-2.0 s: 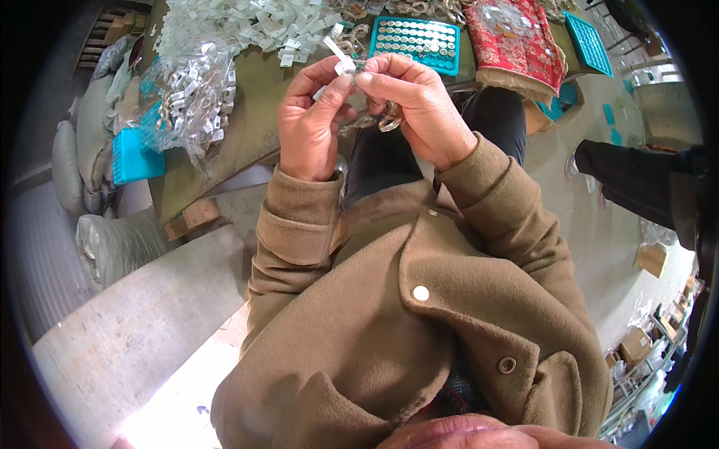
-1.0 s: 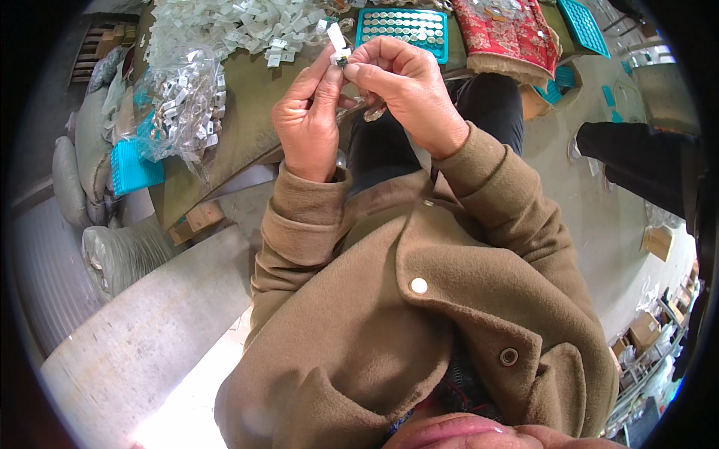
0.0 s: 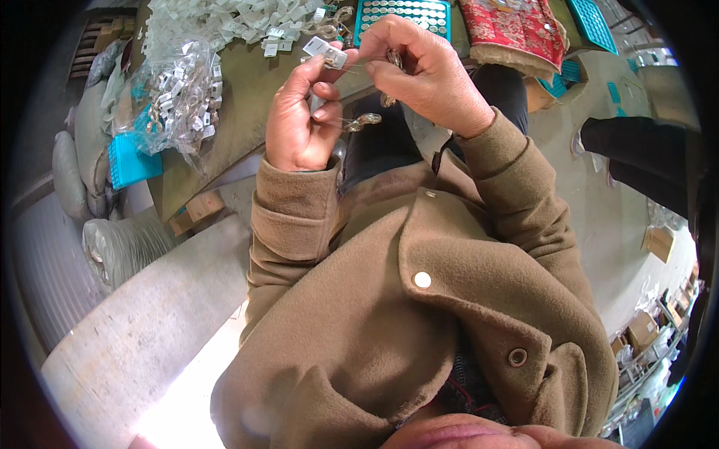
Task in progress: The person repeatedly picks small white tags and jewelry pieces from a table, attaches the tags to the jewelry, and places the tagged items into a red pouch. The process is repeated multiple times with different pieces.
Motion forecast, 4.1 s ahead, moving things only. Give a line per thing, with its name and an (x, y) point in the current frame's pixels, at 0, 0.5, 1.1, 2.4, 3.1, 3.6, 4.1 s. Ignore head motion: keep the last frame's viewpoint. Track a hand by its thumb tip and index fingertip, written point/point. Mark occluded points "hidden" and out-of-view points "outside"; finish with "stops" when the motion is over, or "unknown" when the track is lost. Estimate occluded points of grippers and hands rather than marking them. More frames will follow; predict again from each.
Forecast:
white hinged plastic battery case: (326, 53) (371, 61) (418, 71) (411, 56) (392, 48) (394, 47) (403, 46)
coiled copper wire light string: (391, 81) (398, 100) (444, 109) (427, 95) (420, 86) stops
coiled light string with closed white case: (362, 121) (387, 132) (416, 137) (403, 119) (398, 115) (401, 114) (404, 119)
left hand: (310, 57)/(330, 46) (355, 65)/(375, 63) (411, 83)/(422, 76) (410, 74)/(412, 61) (386, 57)/(395, 58) (392, 62)/(400, 55) (402, 63)/(408, 56)
right hand: (371, 70)/(360, 56) (414, 78)/(419, 64) (443, 34)/(446, 28) (420, 67)/(422, 60) (427, 32)/(426, 29) (429, 32)/(427, 24) (424, 47)/(420, 37)

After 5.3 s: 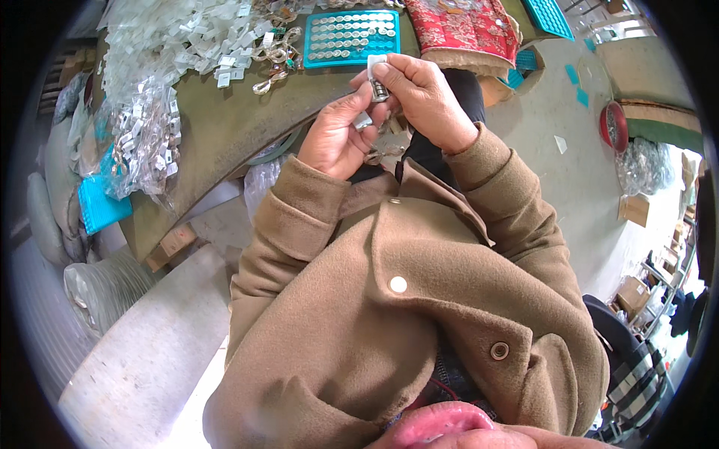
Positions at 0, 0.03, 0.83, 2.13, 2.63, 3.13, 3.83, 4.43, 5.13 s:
white hinged plastic battery case: (377, 79) (378, 79) (391, 85) (419, 72) (411, 52) (404, 60) (379, 84) (161, 108) hidden
coiled copper wire light string: (393, 123) (393, 124) (410, 112) (407, 122) (411, 110) (397, 118) (379, 138) (203, 139) hidden
coiled light string with closed white case: (385, 156) (384, 156) (401, 157) (400, 133) (409, 122) (398, 133) (371, 148) (216, 126) hidden
left hand: (356, 86)/(371, 80) (355, 85)/(370, 79) (374, 74)/(394, 84) (404, 65)/(427, 71) (395, 46)/(415, 53) (389, 52)/(405, 60) (368, 75)/(379, 87) (158, 101)/(173, 88) (177, 100)/(175, 82)
right hand: (376, 67)/(362, 74) (378, 67)/(361, 75) (403, 93)/(394, 71) (454, 27)/(458, 23) (452, 31)/(442, 22) (420, 60)/(420, 51) (394, 81)/(394, 77) (306, 64)/(306, 53) (284, 53)/(285, 45)

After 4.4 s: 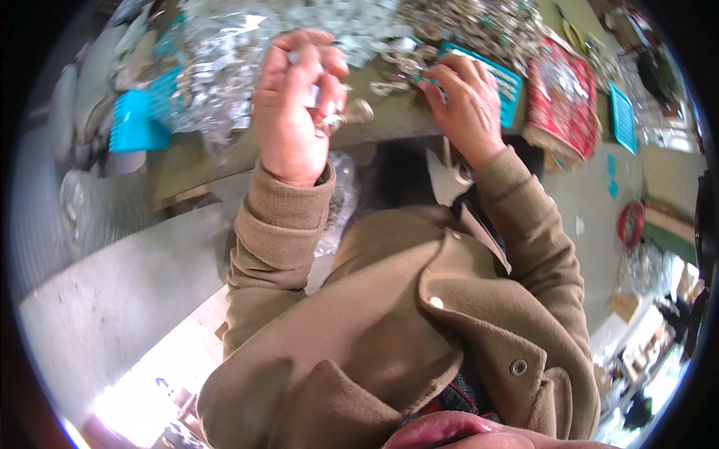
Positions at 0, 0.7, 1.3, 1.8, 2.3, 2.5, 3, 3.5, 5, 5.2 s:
coiled copper wire light string: hidden (407, 65) (409, 67) (447, 104) (468, 133) (481, 116) (499, 127) (472, 141) (500, 167) (496, 168)
left hand: (300, 49)/(319, 45) (307, 59)/(311, 37) (397, 54)/(403, 47) (443, 84)/(446, 86) (473, 102)/(469, 99) (482, 109)/(478, 102) (479, 128)/(483, 121) (334, 63)/(319, 55) (462, 118)/(468, 103) (470, 122)/(471, 102)
right hand: (429, 86)/(434, 77) (416, 66)/(420, 59) (440, 62)/(443, 41) (471, 93)/(465, 72) (504, 108)/(505, 94) (502, 109)/(503, 103) (512, 114)/(515, 111) (484, 117)/(487, 115) (503, 121)/(499, 122) (500, 128)/(498, 126)

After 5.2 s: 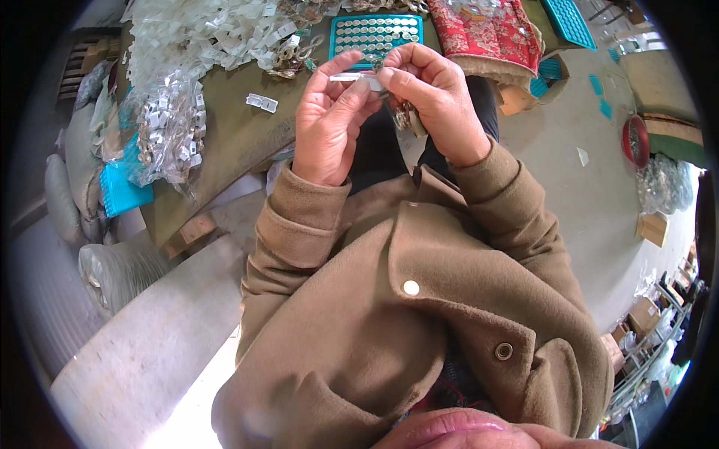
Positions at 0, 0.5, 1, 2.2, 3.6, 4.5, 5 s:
coiled copper wire light string: (401, 113) (408, 112) (392, 113) (403, 103) (383, 103) (392, 108) (381, 107)
white hinged plastic battery case: (358, 79) (377, 53) (376, 48) (349, 61) (351, 69) (373, 68) (371, 74)
left hand: (355, 81)/(355, 62) (369, 72)/(371, 52) (371, 70)/(371, 47) (326, 64)/(351, 53) (348, 83)/(362, 75) (367, 83)/(377, 75) (365, 91)/(374, 82)
right hand: (385, 72)/(386, 72) (407, 68)/(403, 70) (394, 73)/(394, 74) (392, 83)/(391, 74) (403, 45)/(395, 39) (381, 76)/(387, 64) (384, 94)/(376, 85)

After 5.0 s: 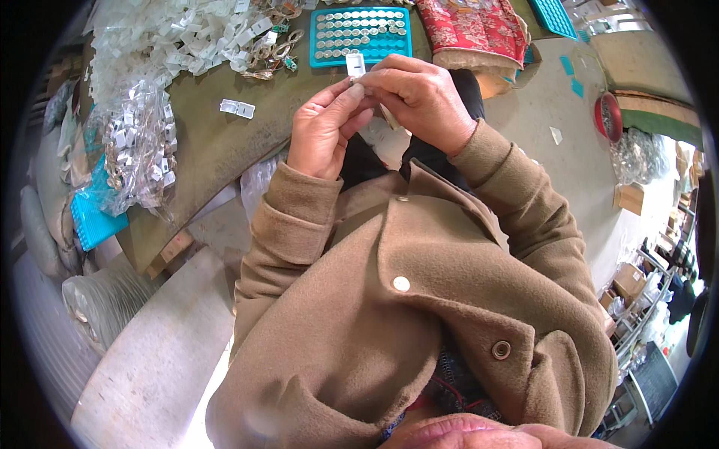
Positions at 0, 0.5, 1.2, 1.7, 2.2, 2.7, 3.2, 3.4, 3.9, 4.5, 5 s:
coiled copper wire light string: (368, 105) (356, 104) hidden hidden hidden (399, 124) (414, 113) (434, 112) (411, 125) (408, 114) (404, 122)
white hinged plastic battery case: (356, 71) (328, 68) (352, 63) (362, 66) (378, 74) (382, 82) (391, 78) (417, 90) (421, 77) (417, 59) (408, 63)
left hand: (351, 89)/(359, 78) (320, 81)/(332, 80) (349, 85)/(356, 75) (357, 87)/(356, 68) (359, 90)/(374, 80) (355, 82)/(365, 76) (377, 71)/(397, 80) (407, 86)/(419, 85) (418, 74)/(432, 74) (401, 57)/(424, 59) (392, 59)/(411, 63)
right hand: (373, 91)/(365, 83) (358, 51)/(358, 47) (364, 73)/(360, 65) (369, 75)/(373, 60) (372, 68)/(367, 75) (394, 79)/(368, 72) (413, 91)/(401, 66) (434, 96)/(422, 71) (444, 15)/(446, 12) (468, 27)/(458, 21) (422, 59)/(421, 51)

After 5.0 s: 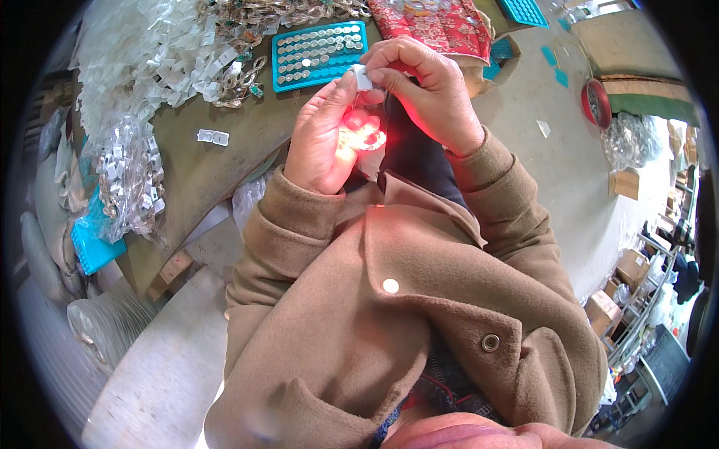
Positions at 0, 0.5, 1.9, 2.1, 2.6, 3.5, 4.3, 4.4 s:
coiled copper wire light string: (362, 137) (348, 142) (266, 172) (259, 170) (265, 141) hidden hidden hidden
white hinged plastic battery case: (361, 79) (346, 87) (236, 155) (232, 152) hidden hidden hidden hidden
coiled copper wire light string: hidden hidden (250, 65) (246, 63) (270, 113) (306, 117) (307, 147) (305, 151)
left hand: (344, 77)/(364, 78) (326, 81)/(348, 85) (227, 125)/(239, 121) (220, 122)/(232, 110) (255, 115)/(267, 108) (299, 117)/(297, 114) (202, 125)/(204, 129) (203, 129)/(209, 127)
right hand: (374, 72)/(373, 64) (364, 78)/(358, 71) (266, 70)/(273, 60) (267, 73)/(270, 66) (283, 109)/(271, 104) (308, 99)/(306, 93) (292, 127)/(295, 121) (286, 134)/(290, 126)

